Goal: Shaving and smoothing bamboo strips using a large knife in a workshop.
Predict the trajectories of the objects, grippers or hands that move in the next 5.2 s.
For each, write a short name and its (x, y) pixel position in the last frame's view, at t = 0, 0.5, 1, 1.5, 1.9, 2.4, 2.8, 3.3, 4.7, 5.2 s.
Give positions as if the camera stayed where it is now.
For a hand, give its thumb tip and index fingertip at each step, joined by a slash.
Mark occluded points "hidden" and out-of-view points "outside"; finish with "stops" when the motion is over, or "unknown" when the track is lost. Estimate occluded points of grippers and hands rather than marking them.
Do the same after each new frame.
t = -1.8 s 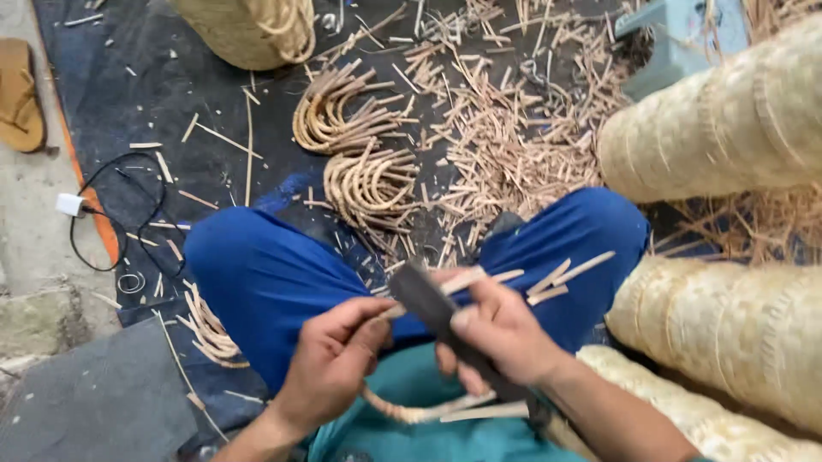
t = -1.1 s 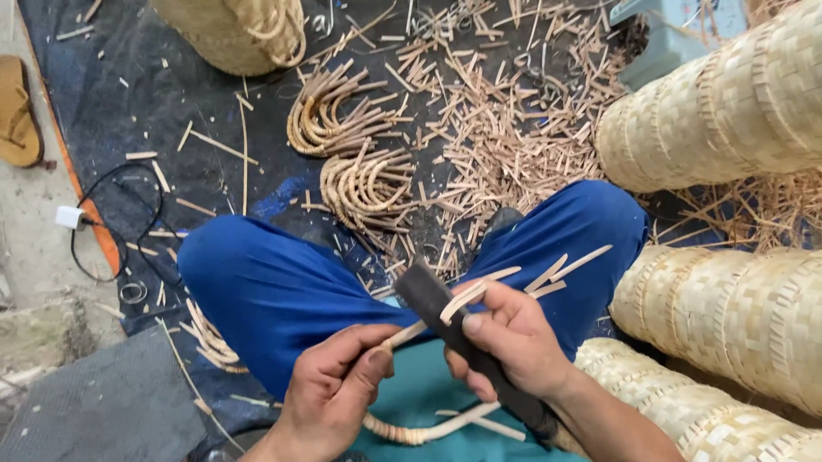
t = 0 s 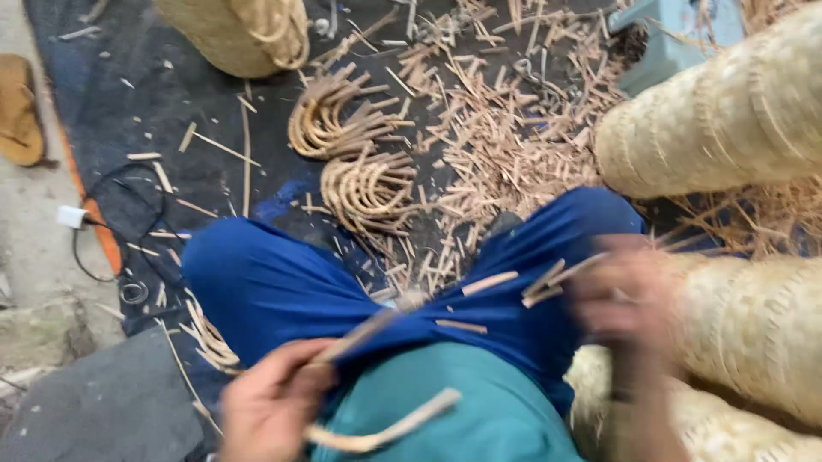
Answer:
large dark-bladed knife: (622, 359) (484, 376) (495, 376) (489, 374) (562, 375) (500, 380) (513, 374) (477, 396) (477, 393) (561, 355)
U-shaped wrapped bamboo handle: (321, 435) (367, 441) (371, 448) (363, 441) (339, 456) (363, 383) (366, 355) (355, 352) (318, 396) (269, 390)
left hand: (325, 379)/(336, 361) (375, 369)/(390, 352) (380, 387)/(394, 368) (366, 378)/(380, 358) (338, 386)/(350, 365) (347, 325)/(355, 299) (419, 371)/(417, 337) (413, 362)/(419, 348) (388, 403)/(381, 382) (351, 366)/(346, 347)
right hand: (554, 299)/(542, 287) (468, 328)/(453, 322) (483, 329)/(452, 329) (478, 326)/(444, 305) (542, 304)/(508, 284) (483, 335)/(459, 336) (499, 313)/(470, 314) (452, 350)/(429, 336) (466, 353)/(443, 348) (545, 297)/(526, 273)

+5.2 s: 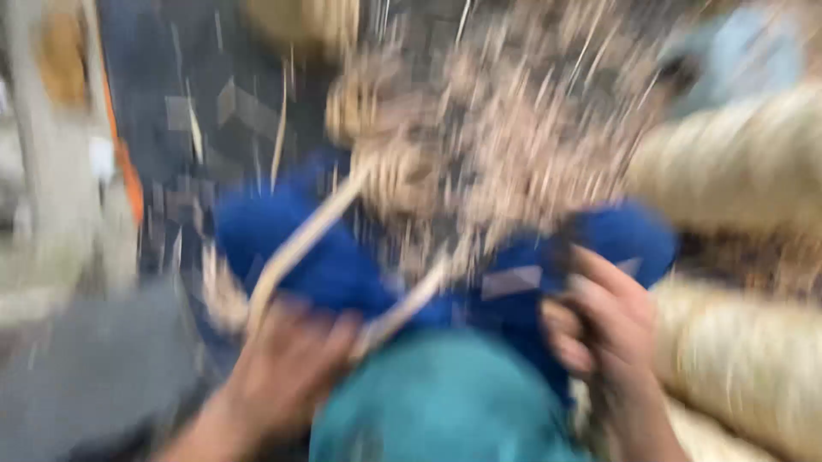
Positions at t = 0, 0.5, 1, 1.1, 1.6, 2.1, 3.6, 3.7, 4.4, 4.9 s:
large dark-bladed knife: (584, 346) (494, 371) (481, 393) (475, 390) (494, 371) (482, 375) (494, 384) (495, 381) (491, 383) (484, 380)
U-shaped wrapped bamboo handle: (283, 336) (346, 337) (331, 345) (348, 331) (328, 347) (330, 347) (322, 354) (326, 351) (323, 356) (318, 359)
left hand: (367, 325)/(364, 305) (418, 357)/(414, 336) (402, 348)/(399, 336) (412, 352)/(412, 341) (406, 364)/(403, 341) (410, 367)/(405, 342) (403, 370)/(398, 350) (405, 371)/(399, 349) (398, 376)/(392, 354) (401, 377)/(393, 351)
right hand: (578, 286)/(560, 258) (489, 330)/(460, 314) (477, 336)/(459, 314) (462, 349)/(442, 325) (480, 326)/(458, 324) (471, 341)/(439, 332) (479, 331)/(468, 314) (477, 331)/(468, 317) (477, 333)/(464, 323) (471, 335)/(457, 324)

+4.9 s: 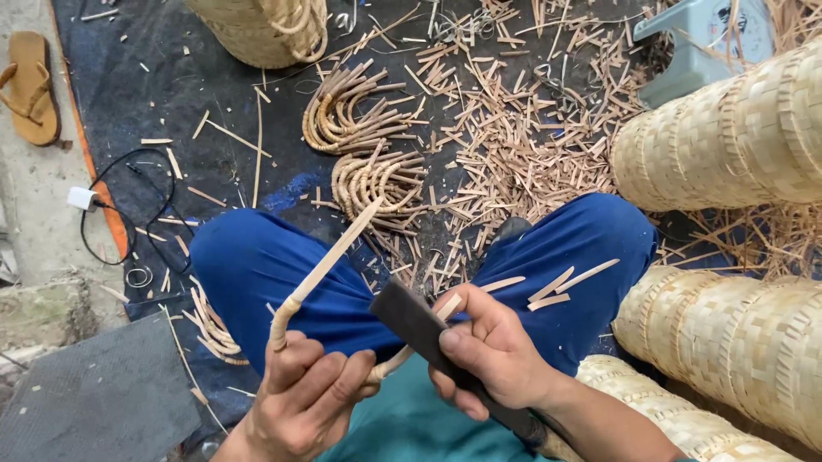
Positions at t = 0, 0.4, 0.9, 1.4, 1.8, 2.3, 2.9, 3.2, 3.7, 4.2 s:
large dark-bladed knife: (465, 375) (574, 336) (474, 368) (533, 316) (505, 280) (532, 271) (552, 240) (547, 260) (491, 318) (473, 354)
U-shaped wrapped bamboo handle: (298, 366) (248, 413) (297, 370) (225, 352) (202, 347) hidden hidden hidden hidden hidden
U-shaped wrapped bamboo handle: hidden hidden hidden hidden hidden hidden (366, 173) (367, 177) (380, 324) (381, 367)
left hand: (383, 378)/(372, 352) (313, 394)/(318, 383) (377, 379)/(366, 357) unknown
right hand: (449, 331)/(437, 322) (528, 280)/(504, 281) (453, 322)/(437, 327) (529, 255)/(509, 244) (487, 217)/(472, 207) (514, 207)/(501, 193) (538, 201)/(523, 186) (541, 204)/(521, 190) (470, 258)/(443, 239) (449, 301)/(430, 274)

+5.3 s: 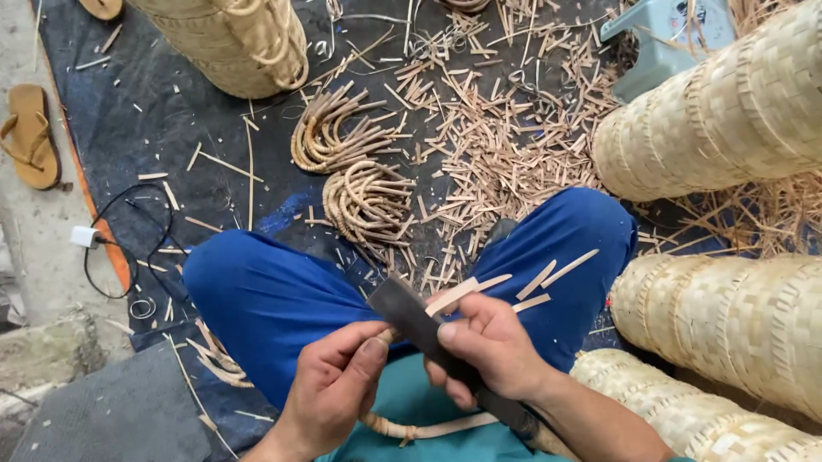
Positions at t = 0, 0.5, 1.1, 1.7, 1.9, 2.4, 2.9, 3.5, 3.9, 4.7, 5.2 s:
large dark-bladed knife: (465, 375) (519, 358) (460, 377) (484, 361) (495, 353) (482, 364) (507, 354) (481, 379) (495, 364) (497, 357) (564, 347)
U-shaped wrapped bamboo handle: (375, 422) (374, 398) (384, 407) (384, 425) (383, 427) (389, 413) (390, 422) (395, 405) (397, 414) (392, 419) (358, 371)
left hand: (378, 345)/(398, 340) (374, 323)/(394, 315) (393, 331)/(408, 339) (387, 355)/(407, 345) (386, 362)/(404, 350) (385, 348)/(402, 335) (387, 359)/(401, 346) (408, 340)/(424, 336) (405, 353)/(424, 341) (387, 356)/(402, 342) (311, 308)/(334, 291)
right hand: (444, 326)/(424, 318) (509, 309)/(491, 285) (437, 333)/(418, 308) (464, 314)/(447, 307) (479, 304)/(461, 298) (467, 314)/(453, 294) (503, 292)/(474, 293) (457, 331)/(435, 312) (480, 312)/(457, 311) (484, 307)/(452, 291) (559, 284)/(534, 269)

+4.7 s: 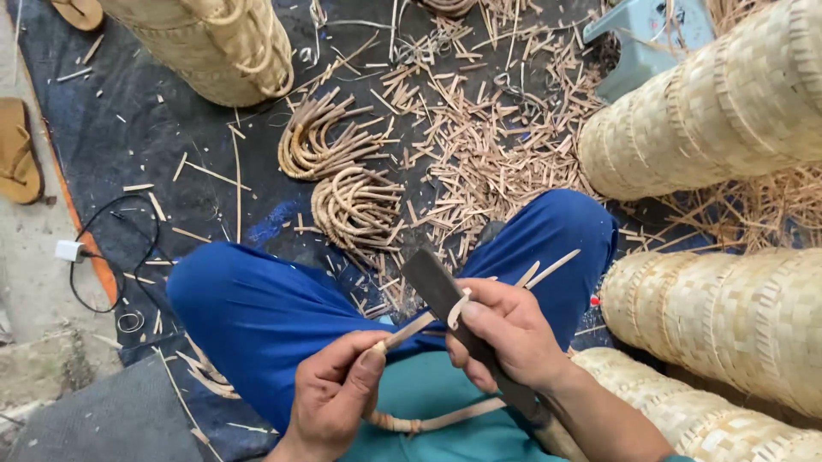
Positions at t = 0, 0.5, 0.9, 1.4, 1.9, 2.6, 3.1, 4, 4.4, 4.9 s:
large dark-bladed knife: (485, 354) (552, 342) (487, 349) (469, 370) (466, 369) (447, 376) (455, 374) (469, 369) (536, 303) (506, 263)
U-shaped wrapped bamboo handle: (383, 421) (347, 373) (356, 336) (343, 333) (320, 358) (315, 337) (298, 373) (290, 385) (150, 395) hidden
left hand: (376, 357)/(392, 343) (299, 311)/(322, 294) (348, 315)/(319, 275) (401, 330)/(409, 302) (383, 356)/(381, 338) (375, 348)/(379, 338) (369, 370)/(364, 352) (361, 381)/(354, 364) (180, 355)/(185, 366) (167, 196)/(153, 187)
right hand: (472, 305)/(440, 290) (545, 279)/(521, 266) (468, 294)/(444, 298) (445, 316)/(425, 298) (443, 326)/(421, 319) (424, 342)/(401, 320) (438, 333)/(417, 324) (453, 307)/(427, 306) (533, 217)/(513, 202) (491, 211)/(479, 190)

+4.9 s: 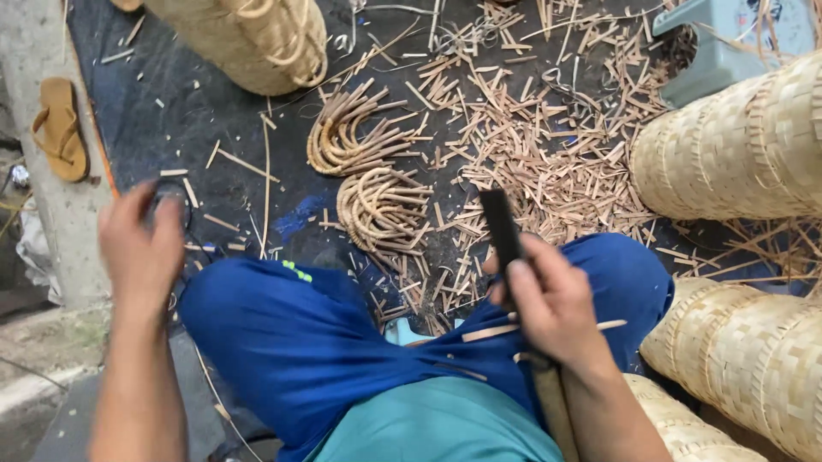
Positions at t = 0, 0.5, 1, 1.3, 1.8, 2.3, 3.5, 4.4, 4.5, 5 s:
large dark-bladed knife: (529, 327) (548, 286) (538, 324) (485, 383) (453, 421) (597, 389) (487, 417) (538, 403) (481, 431) (449, 435)
U-shaped wrapped bamboo handle: hidden (361, 189) (372, 302) (380, 403) (374, 439) outside (356, 461) (355, 437) outside outside
left hand: (187, 208)/(174, 198) (376, 168)/(377, 163) (395, 235)/(399, 223) (406, 335)/(417, 317) (388, 357)/(403, 352) (314, 366)/(323, 347) (360, 369)/(370, 354) (344, 367)/(355, 348) (381, 367)/(393, 352) (392, 386)/(404, 370)
right hand: (518, 264)/(507, 237) (537, 263)/(527, 231) (526, 262)/(498, 235) (463, 333)/(437, 298) (431, 377)/(414, 330) (568, 312)/(548, 294) (474, 363)/(467, 314) (524, 343)/(507, 316) (466, 372)/(454, 336) (435, 390)/(411, 355)

